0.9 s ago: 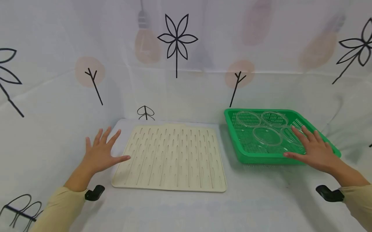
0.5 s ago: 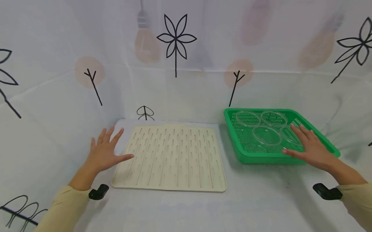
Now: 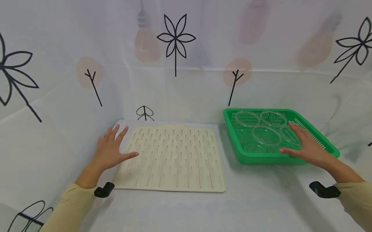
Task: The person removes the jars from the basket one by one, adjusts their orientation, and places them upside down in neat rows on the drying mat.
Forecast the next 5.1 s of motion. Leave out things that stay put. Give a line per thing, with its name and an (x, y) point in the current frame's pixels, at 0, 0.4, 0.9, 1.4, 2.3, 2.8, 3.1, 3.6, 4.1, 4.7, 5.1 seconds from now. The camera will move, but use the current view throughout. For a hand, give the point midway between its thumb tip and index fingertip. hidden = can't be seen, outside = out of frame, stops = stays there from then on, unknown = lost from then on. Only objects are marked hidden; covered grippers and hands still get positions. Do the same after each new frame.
clear plastic jar: (263, 144) (263, 144) (263, 144) (263, 144) (263, 144) (259, 143) (258, 143) (254, 142) (252, 141) (252, 135) (250, 130)
left hand: (137, 140) (141, 139) (146, 137) unknown
right hand: (292, 136) (289, 133) (285, 132) (280, 132) (281, 135) (275, 137) (274, 136) (266, 133) (260, 133) (260, 127) (259, 119)

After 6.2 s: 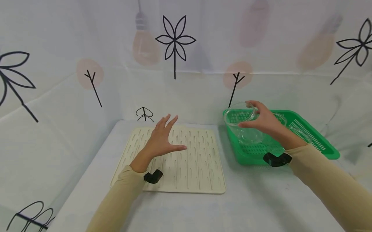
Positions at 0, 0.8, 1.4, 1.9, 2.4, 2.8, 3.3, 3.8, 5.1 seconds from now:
clear plastic jar: (245, 124) (236, 123) (225, 123) (216, 123) (208, 124) (206, 124) (203, 123) stops
right hand: (248, 112) (236, 112) (224, 115) (214, 119) (207, 121) (205, 122) (206, 117) (217, 117) (208, 135)

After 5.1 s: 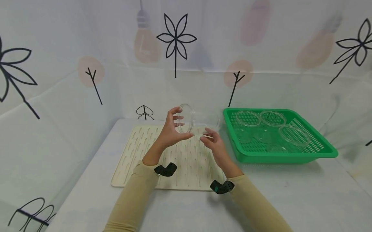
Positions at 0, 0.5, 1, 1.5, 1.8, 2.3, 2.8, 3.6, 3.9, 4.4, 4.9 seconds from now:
clear plastic jar: (201, 121) (201, 119) (203, 117) (202, 118) (202, 119) (200, 120) (200, 120) (197, 120) (195, 121) (196, 123) (193, 124)
left hand: (191, 120) (190, 120) (192, 123) (194, 129) (195, 131) (196, 133) (196, 134) (175, 134) (166, 139) (154, 150) (138, 158)
right hand: (208, 134) (214, 130) (222, 123) (220, 118) (219, 116) (216, 116) (215, 117) (212, 117) (211, 118) (210, 120) (208, 121)

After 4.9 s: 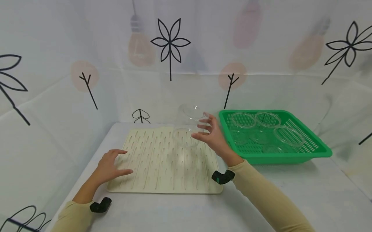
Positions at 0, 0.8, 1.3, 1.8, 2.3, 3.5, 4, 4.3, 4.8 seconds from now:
clear plastic jar: (189, 126) (182, 128) (174, 129) (161, 130) (153, 133) (145, 133) stops
left hand: (134, 162) (124, 177) stops
right hand: (203, 123) (194, 125) (185, 127) (171, 127) (164, 127) (159, 135) (160, 133) (162, 131) (170, 126)

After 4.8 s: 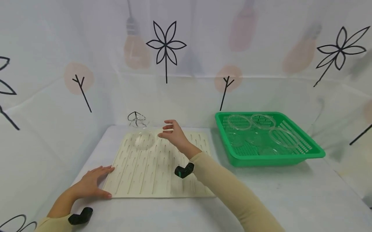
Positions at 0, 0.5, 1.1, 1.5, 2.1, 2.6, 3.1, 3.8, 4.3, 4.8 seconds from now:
right hand: (166, 128) (177, 125) (190, 123) (198, 120) (212, 114) (225, 112) (234, 110) (245, 110) (249, 116) (250, 123)

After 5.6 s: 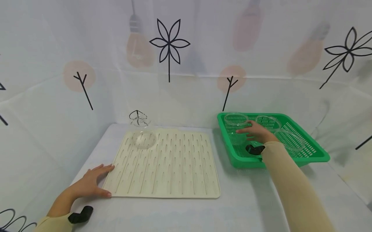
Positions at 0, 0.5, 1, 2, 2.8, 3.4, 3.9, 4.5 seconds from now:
clear plastic jar: (236, 129) (235, 126) (235, 121) (234, 116) (227, 115) (223, 116) (220, 117) (213, 120)
right hand: (248, 127) (246, 123) (246, 118) (244, 113) (238, 113) (233, 114) (229, 115) (220, 120)

